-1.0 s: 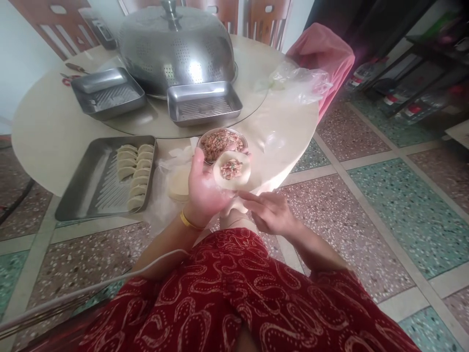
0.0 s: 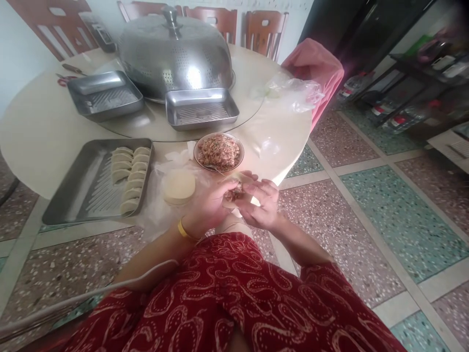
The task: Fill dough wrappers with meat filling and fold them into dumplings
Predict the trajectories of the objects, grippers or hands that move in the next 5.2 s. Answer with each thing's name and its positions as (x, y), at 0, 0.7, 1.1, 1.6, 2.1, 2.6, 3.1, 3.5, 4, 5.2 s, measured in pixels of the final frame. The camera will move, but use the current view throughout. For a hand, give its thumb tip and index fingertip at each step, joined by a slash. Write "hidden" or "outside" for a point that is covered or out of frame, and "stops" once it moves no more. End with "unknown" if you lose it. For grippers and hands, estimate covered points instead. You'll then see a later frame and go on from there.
dumpling wrapper with meat filling: (234, 196) (236, 195) (241, 190) (237, 183) (224, 185) (215, 188) (210, 185) (207, 185) (198, 191) (198, 188)
right hand: (235, 204)/(234, 205) (241, 195)/(237, 195) (240, 191)/(237, 178) (234, 189)/(226, 177) (231, 183)/(224, 180) (218, 185)/(212, 183) (214, 182)/(208, 182) (209, 179)/(206, 186) (199, 192)/(195, 192) (205, 186)/(194, 181)

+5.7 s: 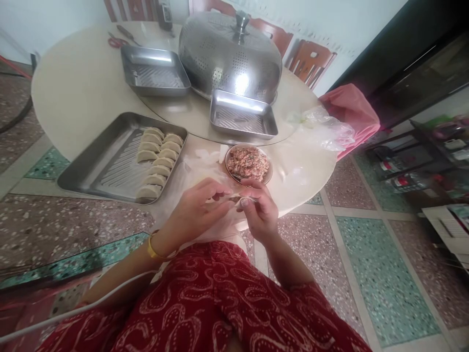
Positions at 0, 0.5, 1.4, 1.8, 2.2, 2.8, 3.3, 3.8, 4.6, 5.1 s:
dumpling wrapper with meat filling: (236, 200) (236, 202) (232, 205) (232, 204) (230, 203) (228, 203) (225, 203) (216, 204) (234, 200) (236, 203)
left hand: (228, 199)/(229, 197) (228, 197)/(229, 198) (226, 200)/(226, 205) (226, 206)/(231, 206) (226, 205)/(225, 203) (223, 203)/(225, 200) (219, 203)/(219, 199) (226, 210)/(225, 186) (234, 196)/(235, 190) (239, 203)/(236, 197)
right hand: (242, 201)/(238, 196) (240, 202)/(236, 197) (234, 207)/(230, 205) (233, 206)/(228, 195) (234, 203)/(228, 199) (232, 204)/(226, 200) (232, 202)/(226, 196) (227, 201)/(215, 197) (241, 208)/(244, 204) (248, 204)/(244, 203)

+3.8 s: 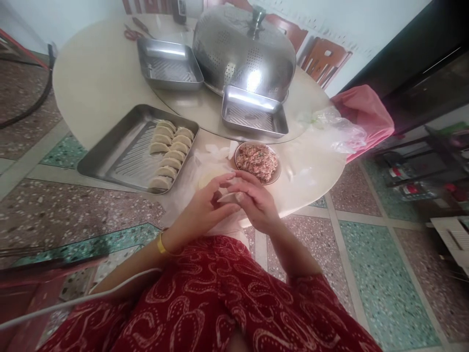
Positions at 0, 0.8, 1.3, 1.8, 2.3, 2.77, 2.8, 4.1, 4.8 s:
dumpling wrapper with meat filling: (228, 198) (246, 194) (247, 197) (250, 197) (253, 198) (254, 198) (254, 198) (259, 199) (259, 200)
left hand: (237, 204)/(237, 181) (246, 190)/(246, 184) (251, 197)/(248, 192) (255, 199)/(250, 197) (254, 196)/(251, 193) (254, 197)/(254, 196) (254, 198)/(255, 197) (257, 198)/(260, 194) (261, 200)/(262, 198)
right hand: (238, 195)/(227, 190) (252, 202)/(256, 199) (259, 199)/(256, 198) (261, 198)/(259, 199) (267, 199)/(267, 192) (265, 193)/(264, 194) (265, 193)/(264, 194) (270, 202)/(267, 200) (272, 197)/(266, 196)

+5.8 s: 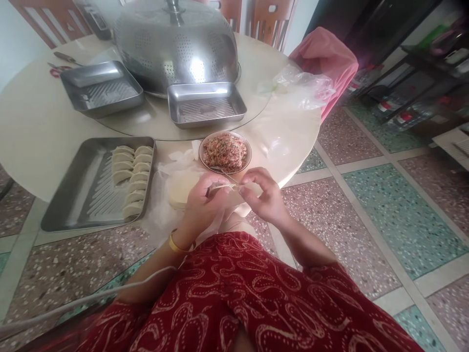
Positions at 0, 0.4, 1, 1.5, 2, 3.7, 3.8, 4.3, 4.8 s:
dumpling wrapper with meat filling: (226, 191) (228, 193) (227, 193) (228, 192) (246, 208) (308, 232) (318, 237) (289, 222) (271, 209)
metal spoon: (224, 173) (224, 173) (224, 173) (224, 173) hidden hidden hidden hidden (199, 159)
left hand: (226, 189)/(225, 185) (231, 195)/(235, 189) (231, 194)/(231, 189) (232, 191)/(231, 189) (249, 208)/(249, 207) (258, 240)/(253, 240) (262, 241)/(256, 242) (225, 159)/(222, 167) (209, 162)/(207, 154)

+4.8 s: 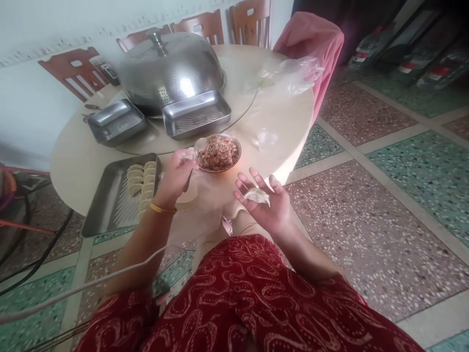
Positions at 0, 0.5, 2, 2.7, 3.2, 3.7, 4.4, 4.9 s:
dumpling wrapper with meat filling: (257, 197) (268, 193) (220, 213) (231, 219) stops
metal spoon: (193, 163) (227, 138) (230, 147) stops
left hand: (198, 164)/(196, 157) (225, 138)/(223, 140) (224, 218)/(225, 211) (234, 226)/(233, 223) (231, 219)/(234, 216) (233, 221)/(237, 218) (227, 218)/(227, 217) (229, 222)/(229, 220)
right hand: (269, 173)/(253, 172) (281, 169)/(265, 166) (222, 193)/(206, 191) (228, 192)/(209, 194) (231, 191)/(212, 190) (230, 186)/(212, 190) (232, 190)/(209, 191) (231, 192)/(209, 192)

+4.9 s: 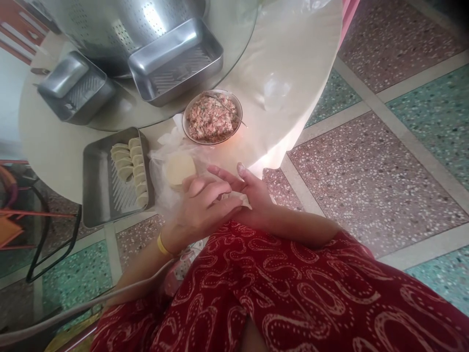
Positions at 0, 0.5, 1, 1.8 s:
left hand: (237, 202)/(236, 201) (229, 200)/(226, 194) (230, 202)/(227, 200) (228, 202)/(227, 203)

